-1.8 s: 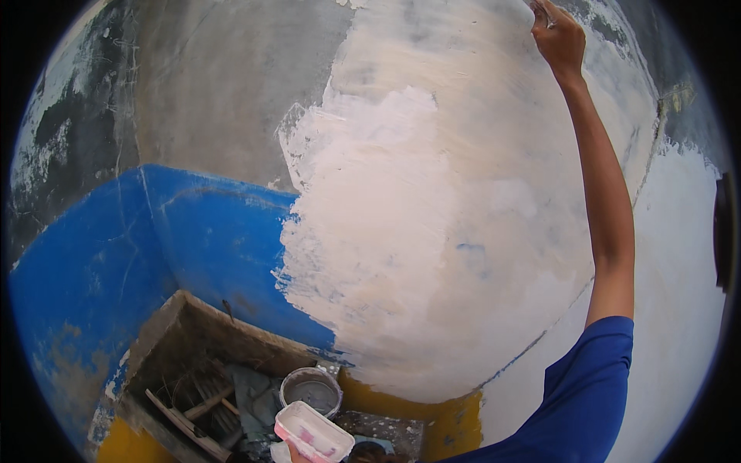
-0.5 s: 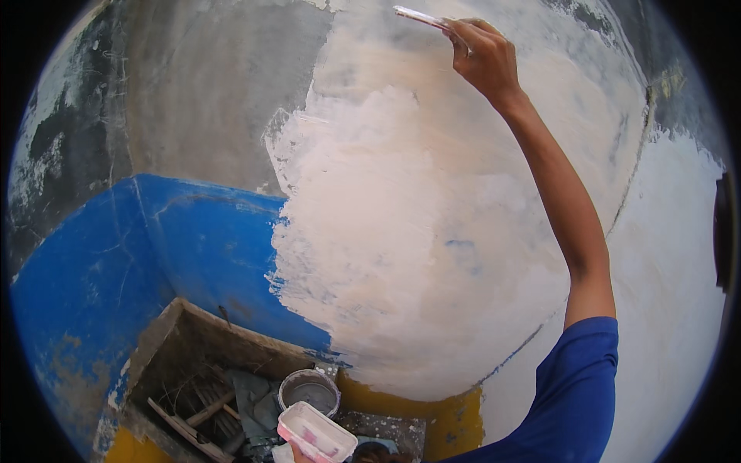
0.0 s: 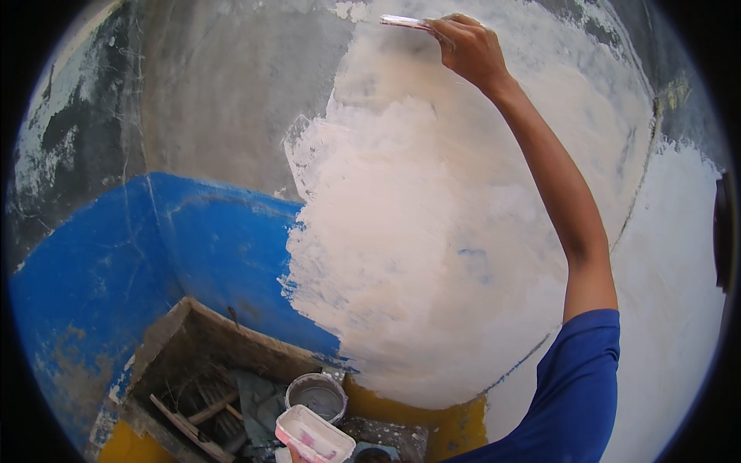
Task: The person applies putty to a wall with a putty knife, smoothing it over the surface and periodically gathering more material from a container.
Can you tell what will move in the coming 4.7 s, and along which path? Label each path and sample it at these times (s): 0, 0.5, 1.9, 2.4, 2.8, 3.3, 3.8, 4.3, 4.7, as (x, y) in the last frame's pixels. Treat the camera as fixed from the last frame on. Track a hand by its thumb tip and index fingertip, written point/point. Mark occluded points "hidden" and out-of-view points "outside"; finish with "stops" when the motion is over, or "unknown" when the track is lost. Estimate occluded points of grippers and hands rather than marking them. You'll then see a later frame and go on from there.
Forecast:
pink plastic putty scraper: (411, 23) (506, 15) (541, 27) (517, 50) (492, 54) (481, 97) (464, 68) (450, 85) (523, 39)
right hand: (442, 28)/(428, 18) (501, 13)/(498, 7) (543, 30)/(541, 22) (539, 71)/(531, 58) (511, 80)/(501, 63) (507, 111)/(497, 97) (483, 94)/(474, 76) (469, 106)/(454, 93) (521, 57)/(519, 42)

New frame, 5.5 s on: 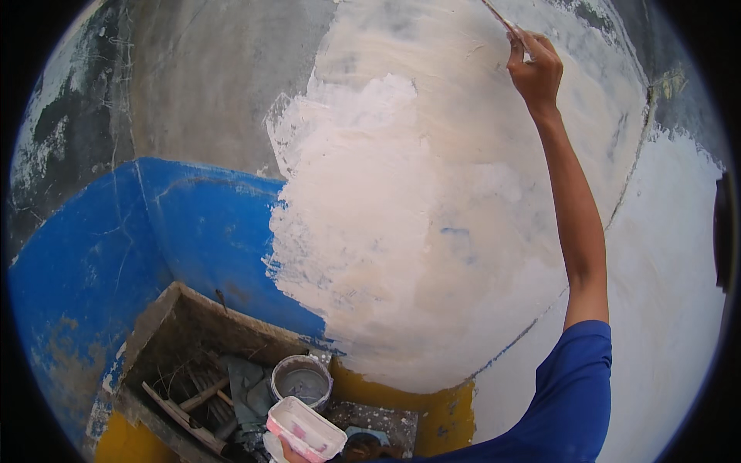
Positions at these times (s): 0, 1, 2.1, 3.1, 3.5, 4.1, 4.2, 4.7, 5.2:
pink plastic putty scraper: (502, 21) (403, 82) (391, 90) (392, 92) (445, 70) (397, 141) (438, 100) (525, 46) (413, 111)
right hand: (514, 41)/(510, 23) (437, 87)/(417, 75) (421, 100)/(401, 93) (417, 123)/(398, 108) (466, 96)/(456, 79) (424, 162)/(404, 150) (449, 138)/(430, 122) (524, 68)/(524, 50) (436, 140)/(417, 124)

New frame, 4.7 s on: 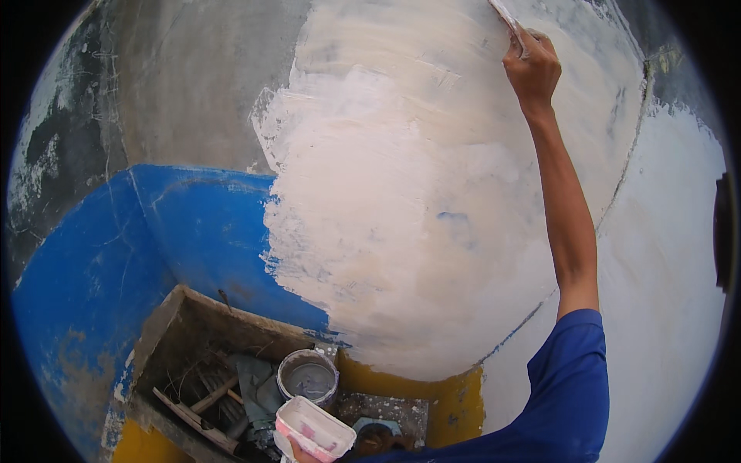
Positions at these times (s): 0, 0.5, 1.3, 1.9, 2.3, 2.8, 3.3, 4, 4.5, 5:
pink plastic putty scraper: (507, 21) (395, 95) (389, 132) (433, 62) (391, 112) (415, 14) (374, 94) (352, 145) (346, 160) (377, 71)
right hand: (508, 44)/(506, 24) (421, 123)/(399, 108) (416, 141)/(395, 135) (467, 72)/(449, 67) (412, 130)/(392, 122) (429, 34)/(415, 19) (387, 130)/(366, 121) (372, 165)/(352, 160) (368, 178)/(346, 172) (408, 82)/(385, 79)

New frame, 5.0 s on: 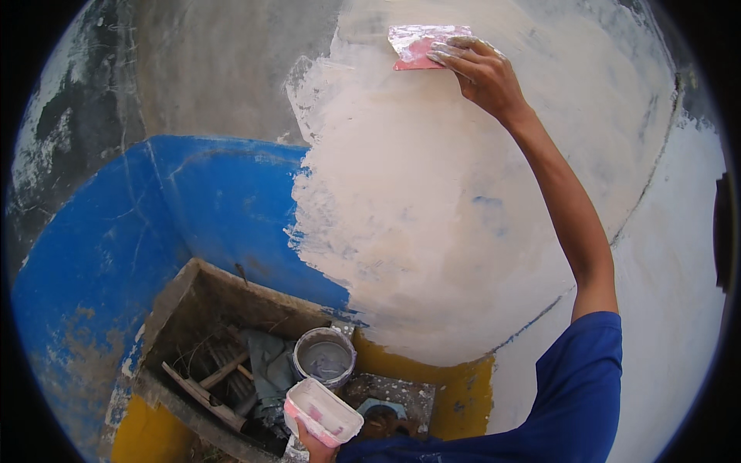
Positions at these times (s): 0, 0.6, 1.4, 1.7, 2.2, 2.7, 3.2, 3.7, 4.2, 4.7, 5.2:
pink plastic putty scraper: (427, 47) (428, 158) (393, 66) (378, 32) (415, 104) outside (417, 82) (436, 13) (419, 23) (395, 120) (397, 103)
putty-covered white putty knife: (292, 428) (290, 426) (290, 444) (290, 443) (291, 441) (291, 445) (290, 445) (291, 437) (291, 431) stops
right hand: (458, 63)/(436, 57) (444, 184)/(426, 175) outside (398, 50)/(383, 33) (431, 119)/(410, 103) outside (428, 107)/(405, 89) (459, 39)/(437, 20) (447, 44)/(424, 25) (422, 134)/(400, 121) (426, 119)/(405, 106)

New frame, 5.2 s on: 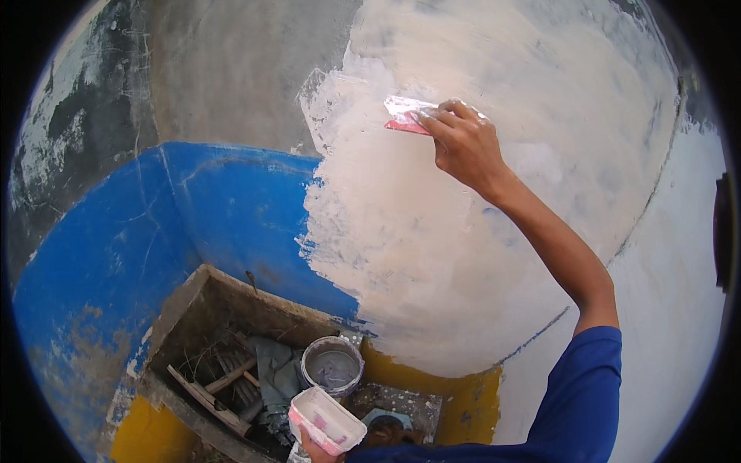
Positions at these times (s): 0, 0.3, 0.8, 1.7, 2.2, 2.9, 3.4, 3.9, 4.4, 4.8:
pink plastic putty scraper: (412, 116) (433, 44) (426, 45) (424, 41) (428, 149) (383, 60) (357, 129) (383, 78) (361, 122) (368, 134)
right hand: (440, 132)/(421, 118) (460, 55)/(439, 43) (453, 68)/(431, 51) (453, 54)/(435, 41) (458, 154)/(436, 147) (414, 75)/(393, 63) (383, 136)/(364, 127) (412, 96)/(390, 81) (384, 137)/(364, 121) (394, 142)/(371, 128)

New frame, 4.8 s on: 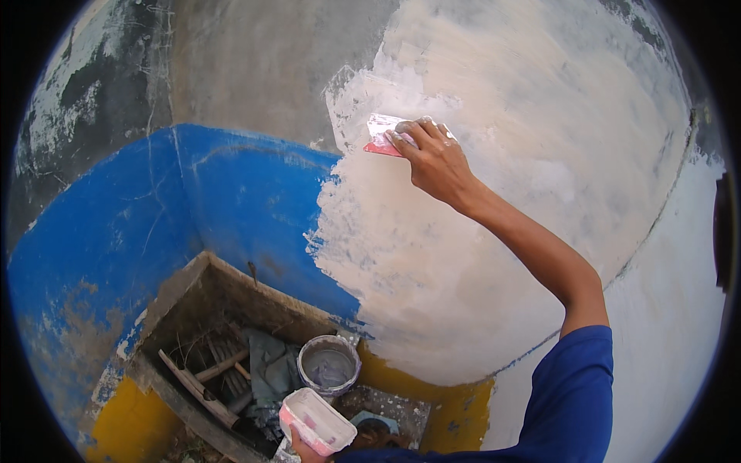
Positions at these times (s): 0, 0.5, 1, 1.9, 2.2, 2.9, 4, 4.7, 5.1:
pink plastic putty scraper: (394, 137) (399, 108) (432, 121) (427, 114) (458, 18) (432, 124) hidden hidden (406, 49)
right hand: (418, 148)/(397, 131) (413, 127)/(397, 109) (446, 141)/(426, 120) (431, 141)/(415, 117) (479, 47)/(464, 19) (437, 154)/(418, 128) outside outside (433, 72)/(418, 58)

